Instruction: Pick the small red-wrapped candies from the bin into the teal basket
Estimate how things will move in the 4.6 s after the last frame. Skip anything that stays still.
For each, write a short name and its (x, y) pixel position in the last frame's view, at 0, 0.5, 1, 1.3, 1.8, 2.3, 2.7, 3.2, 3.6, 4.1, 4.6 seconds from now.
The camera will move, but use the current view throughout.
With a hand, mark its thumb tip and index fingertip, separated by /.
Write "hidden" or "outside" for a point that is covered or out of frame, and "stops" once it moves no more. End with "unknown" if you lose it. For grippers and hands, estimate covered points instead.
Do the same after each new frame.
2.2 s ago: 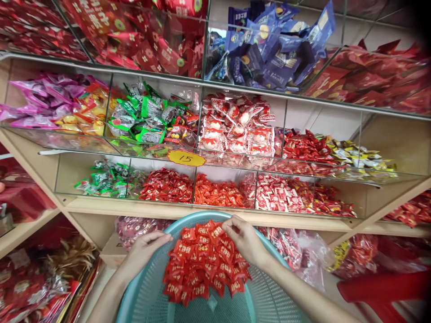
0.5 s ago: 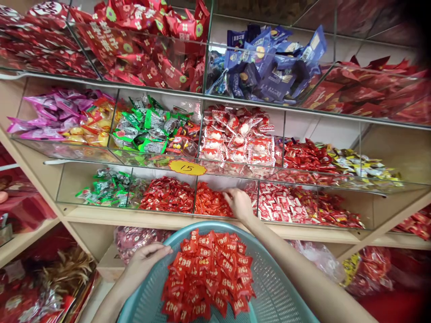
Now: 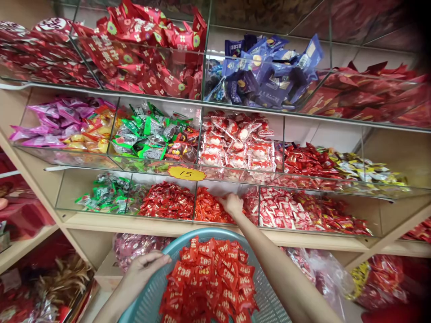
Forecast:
teal plastic basket: (212, 292) (211, 294) (213, 299) (214, 304) (215, 310) (214, 310) (213, 308) (213, 305) (213, 302) (214, 302) (215, 309)
small red-wrapped candy: hidden hidden (218, 192) (218, 196) (211, 236) (213, 240) (211, 242) hidden hidden hidden hidden
small red-wrapped candy: hidden hidden hidden hidden hidden hidden hidden hidden hidden (240, 213) (232, 236)
right hand: (218, 197)/(225, 200) (221, 200)/(222, 203) (223, 193)/(222, 193) (224, 196)/(222, 198) (220, 235)/(220, 242) (214, 238)/(220, 241) (211, 238)/(216, 242) (226, 210)/(229, 218) (240, 220)/(239, 219) (242, 212)/(243, 216) (239, 228)/(241, 236)

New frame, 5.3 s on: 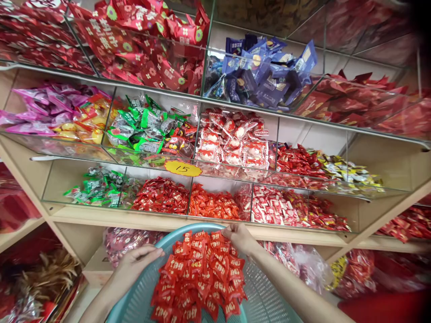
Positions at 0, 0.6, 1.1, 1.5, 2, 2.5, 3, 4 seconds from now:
teal plastic basket: (204, 290) (204, 290) (204, 286) (204, 286) (203, 288) (205, 293) (207, 307) (206, 320)
small red-wrapped candy: hidden hidden hidden hidden hidden (213, 198) (238, 257) (250, 299)
right hand: (222, 231)/(231, 239) (221, 228)/(229, 238) (217, 207)/(216, 207) (204, 214)/(205, 207) (207, 206)/(208, 205) (215, 197)/(215, 201) (242, 252)/(242, 262) (258, 288)/(257, 298)

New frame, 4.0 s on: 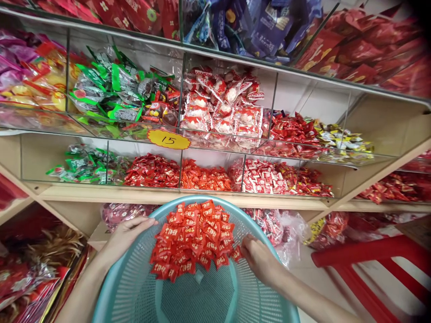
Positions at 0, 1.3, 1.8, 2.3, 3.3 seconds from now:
teal plastic basket: (197, 272) (196, 270) (196, 272) (195, 274) (197, 259)
small red-wrapped candy: (237, 254) (231, 257) (230, 259) (227, 261) hidden
right hand: (244, 246)/(243, 253) (245, 274)/(238, 268) (239, 263)/(237, 265) (236, 271)/(234, 273) (236, 244)/(238, 249)

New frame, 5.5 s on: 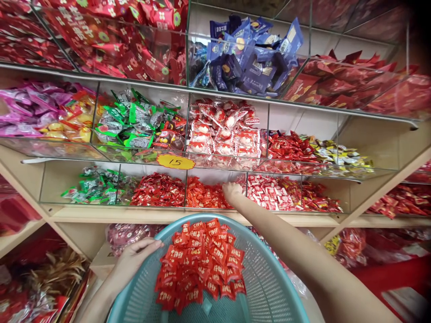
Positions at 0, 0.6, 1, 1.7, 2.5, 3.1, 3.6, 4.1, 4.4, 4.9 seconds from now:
teal plastic basket: (205, 284) (206, 287) (205, 289) (207, 293) (205, 292) (205, 292) (205, 286) (206, 278) (206, 279) (206, 284)

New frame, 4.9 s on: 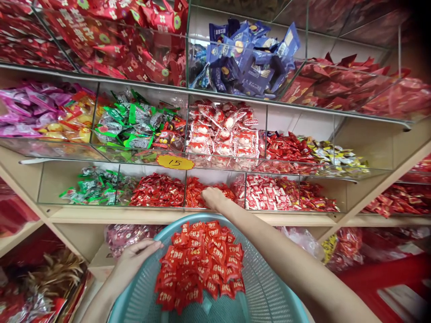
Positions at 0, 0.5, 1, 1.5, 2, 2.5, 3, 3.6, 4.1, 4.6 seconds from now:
teal plastic basket: (206, 284) (207, 288) (206, 296) (206, 297) (206, 297) (205, 297) (205, 292) (207, 281) (204, 274) (204, 279)
small red-wrapped candy: (203, 196) (224, 199) (238, 278) (237, 287) (236, 286) (236, 285) hidden hidden hidden hidden
right hand: (204, 201)/(205, 200) (224, 197)/(225, 201) (243, 274)/(245, 276) (245, 283)/(247, 288) (242, 281)/(245, 283) (243, 278)/(244, 280) (242, 290)/(245, 275) (217, 206)/(217, 207) (193, 186)/(196, 189) (196, 191)/(197, 195)

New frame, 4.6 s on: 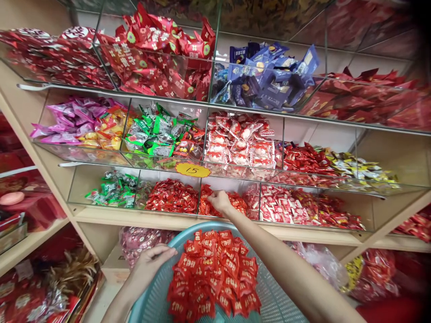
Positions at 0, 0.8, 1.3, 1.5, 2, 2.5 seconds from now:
teal plastic basket: (220, 290) (221, 313) stops
small red-wrapped candy: (209, 197) (242, 293) (233, 307) (239, 304) (247, 302) (248, 302)
right hand: (209, 198)/(210, 201) (250, 291)/(255, 303) (245, 310)/(249, 318) (250, 306)/(256, 314) (258, 306)/(265, 313) (260, 309)/(264, 314)

